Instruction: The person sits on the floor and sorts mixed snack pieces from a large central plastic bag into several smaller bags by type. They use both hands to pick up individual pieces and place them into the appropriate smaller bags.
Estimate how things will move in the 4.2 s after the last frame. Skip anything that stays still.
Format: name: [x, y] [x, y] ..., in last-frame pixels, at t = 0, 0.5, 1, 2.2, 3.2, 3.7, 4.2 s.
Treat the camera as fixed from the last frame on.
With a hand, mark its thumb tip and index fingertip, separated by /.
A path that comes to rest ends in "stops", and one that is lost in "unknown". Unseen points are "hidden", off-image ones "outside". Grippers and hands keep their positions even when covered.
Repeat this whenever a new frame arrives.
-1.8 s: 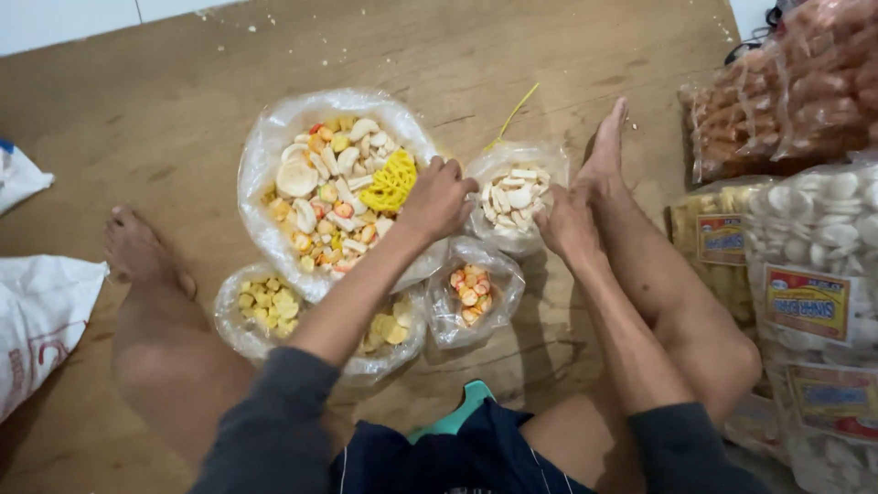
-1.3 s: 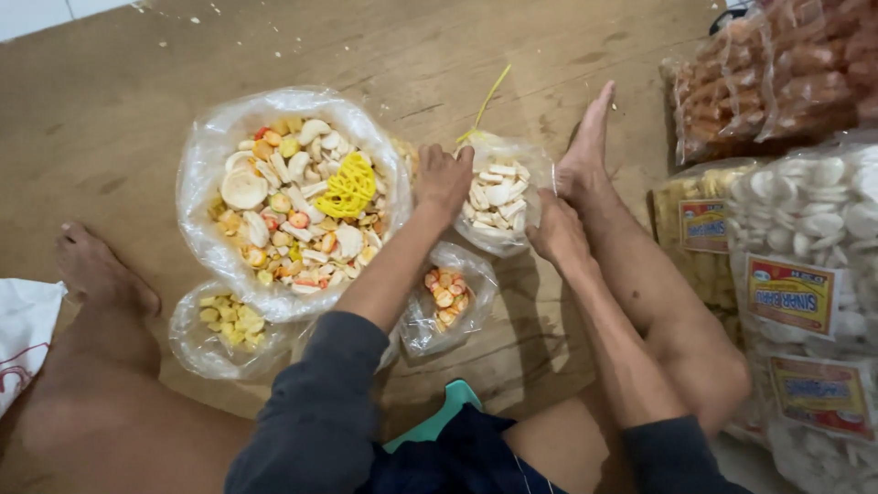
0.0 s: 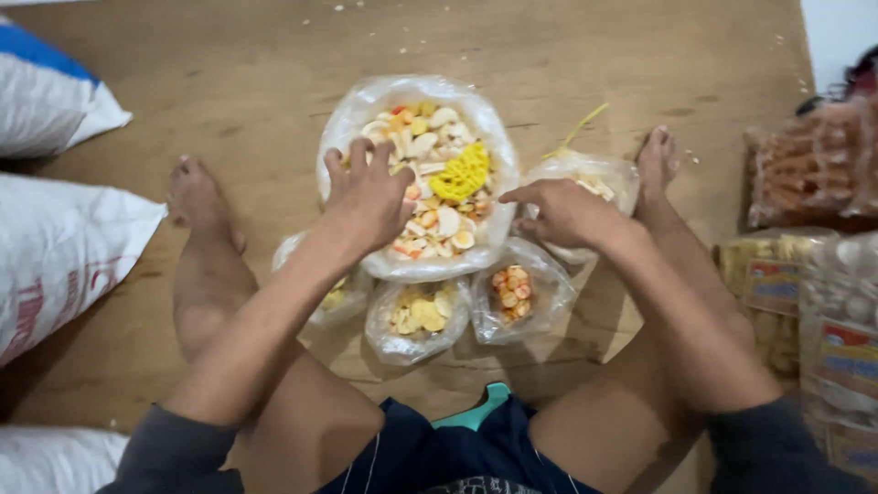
large round white cracker: [373, 141] [373, 141] [373, 141] [373, 141] [373, 141] [377, 140] [437, 174]
left hand: [409, 206]/[406, 184] [373, 199]/[383, 190] [413, 208]/[414, 193] [372, 177]/[368, 177] [404, 164]/[403, 143] [369, 162]/[360, 143] [434, 185]/[426, 168]
right hand: [519, 222]/[504, 198] [448, 223]/[454, 201] [448, 221]/[451, 205] [559, 197]/[563, 175] [582, 210]/[587, 188] [542, 234]/[539, 202] [483, 211]/[479, 169]

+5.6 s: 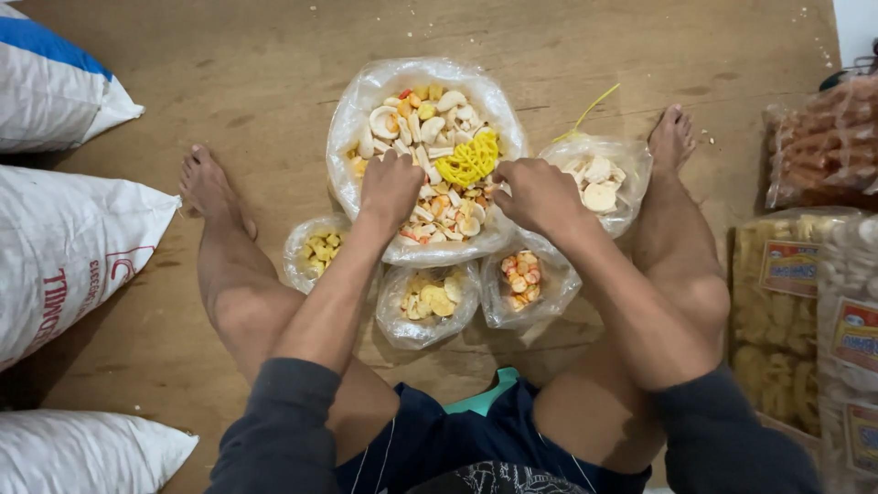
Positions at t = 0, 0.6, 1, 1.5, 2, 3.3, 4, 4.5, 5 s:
curved white cracker: hidden hidden [502, 211] [599, 196] hidden hidden hidden hidden hidden
left hand: [408, 184]/[411, 185] [446, 194]/[439, 193] [448, 195]/[446, 193] [463, 220]/[473, 216] [462, 222]/[468, 223] [469, 214]/[473, 209] [470, 204]/[467, 199] [468, 183]/[467, 169] [452, 200]/[449, 200]
right hand: [497, 196]/[497, 184] [467, 197]/[463, 177] [502, 192]/[503, 185] [591, 192]/[600, 172] [547, 223]/[543, 209] [587, 189]/[590, 186] [534, 198]/[530, 184] [541, 187]/[541, 178] [601, 199]/[601, 181]

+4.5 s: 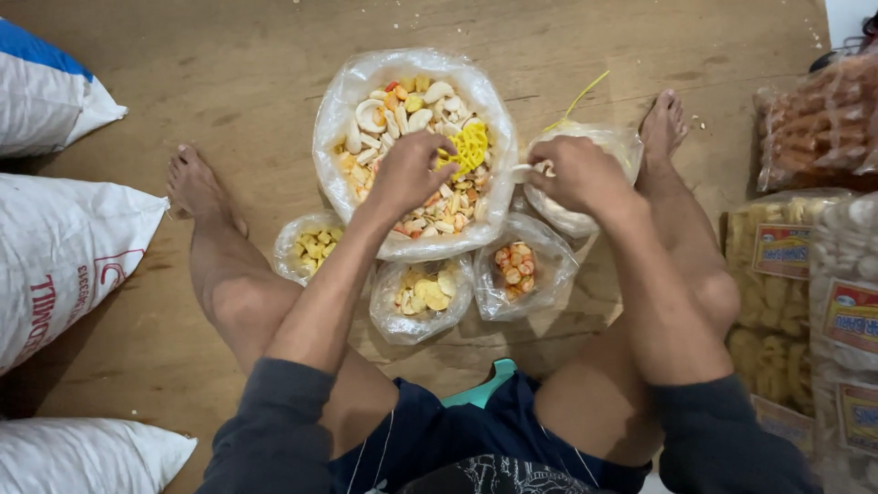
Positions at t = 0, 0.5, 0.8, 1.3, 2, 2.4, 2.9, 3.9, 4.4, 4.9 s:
left hand: [458, 174]/[456, 160] [443, 193]/[441, 193] [459, 194]/[449, 189] [488, 180]/[486, 167] [415, 210]/[416, 201] [479, 221]/[476, 202] [447, 207]/[447, 200] [450, 214]/[436, 208] [446, 217]/[441, 210] [432, 186]/[431, 188]
right hand: [531, 177]/[531, 168] [592, 187]/[592, 169] [558, 179]/[556, 164] [522, 180]/[523, 172] [549, 177]/[544, 158] [497, 206]/[488, 194] [594, 189]/[587, 165] [555, 194]/[550, 173] [466, 215]/[456, 195] [525, 194]/[527, 190]

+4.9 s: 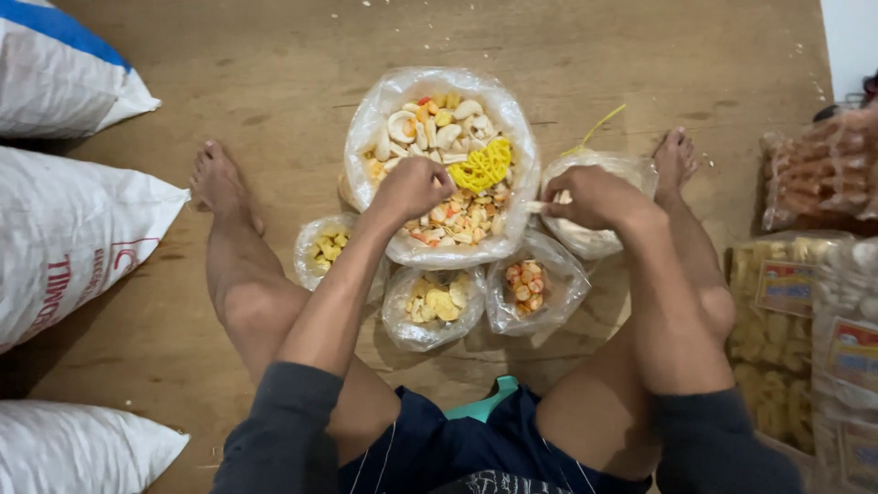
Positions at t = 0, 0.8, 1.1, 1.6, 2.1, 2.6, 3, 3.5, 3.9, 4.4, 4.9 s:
oval white cracker: hidden hidden hidden hidden hidden hidden [459, 178] [549, 198] [613, 184] hidden hidden
left hand: [455, 196]/[453, 197] [459, 172]/[448, 136] [521, 181]/[517, 161] [408, 167]/[407, 152] [405, 180]/[404, 175] [403, 182]/[402, 173] [448, 185]/[446, 180] [485, 186]/[490, 169] [431, 176]/[429, 160] [434, 172]/[429, 164] [511, 186]/[508, 173]
right hand: [545, 210]/[546, 207] [598, 212]/[598, 198] [550, 177]/[545, 134] [613, 196]/[617, 175] [570, 211]/[570, 188] [565, 213]/[565, 193] [528, 205]/[521, 175] [561, 198]/[560, 191] [607, 201]/[607, 172] [564, 213]/[562, 192] [524, 194]/[522, 181]

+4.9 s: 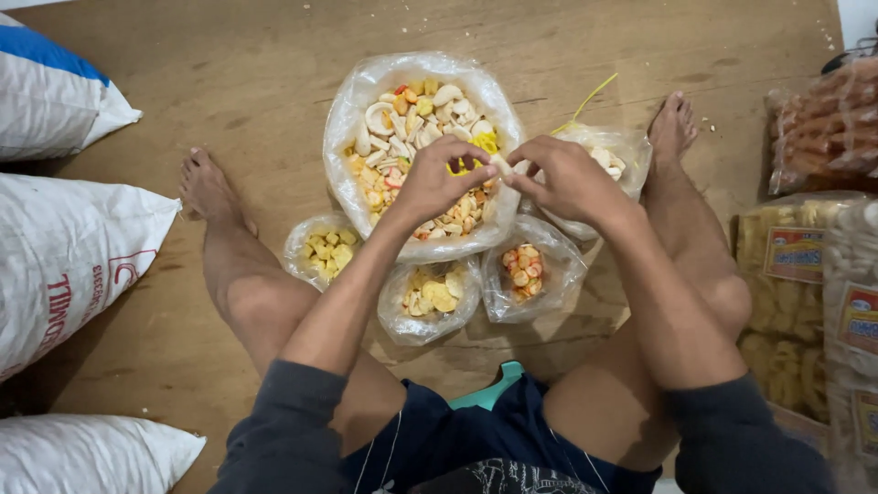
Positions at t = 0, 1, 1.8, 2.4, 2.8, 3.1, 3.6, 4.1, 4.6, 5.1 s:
left hand: [494, 173]/[490, 160] [420, 205]/[423, 206] [476, 203]/[474, 190] [419, 221]/[421, 217] [400, 228]/[400, 220] [397, 205]/[393, 203] [428, 238]/[427, 236] [407, 273]/[406, 267] [431, 223]/[428, 211] [429, 217]/[427, 212]
right hand: [507, 181]/[505, 167] [538, 189]/[536, 173] [484, 204]/[485, 195] [508, 231]/[501, 217] [478, 212]/[470, 207] [474, 203]/[468, 202] [433, 236]/[431, 225] [466, 232]/[472, 222] [450, 221]/[454, 211] [563, 191]/[562, 180]

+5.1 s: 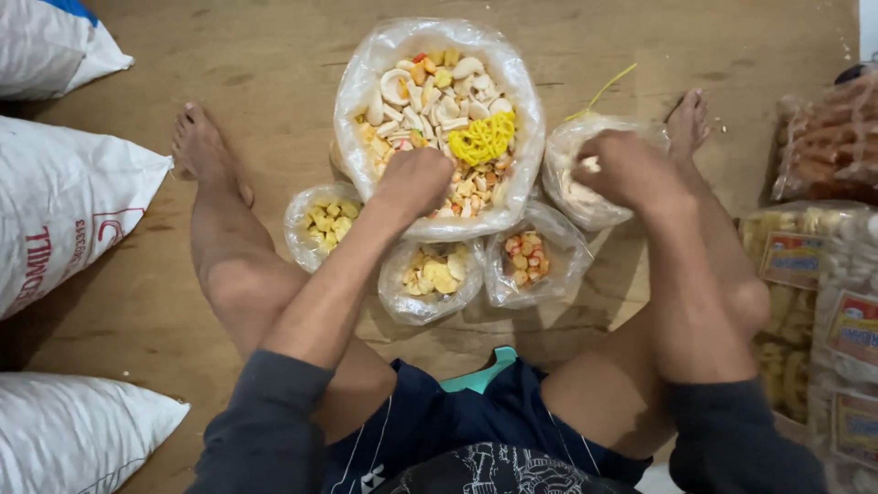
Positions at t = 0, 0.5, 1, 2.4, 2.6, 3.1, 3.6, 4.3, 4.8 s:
left hand: [438, 195]/[436, 189] [414, 195]/[417, 192] [415, 201]/[417, 191] [391, 161]/[388, 158] [395, 165]/[393, 162] [400, 166]/[401, 163] [401, 175]/[401, 168] [464, 207]/[468, 193] [479, 205]/[477, 195]
right hand: [579, 177]/[578, 167] [564, 169]/[565, 153] [549, 179]/[547, 162] [595, 155]/[598, 141] [588, 162]/[587, 150] [568, 184]/[566, 175] [562, 186]/[566, 183] [521, 243]/[517, 213] [492, 216]/[492, 208]

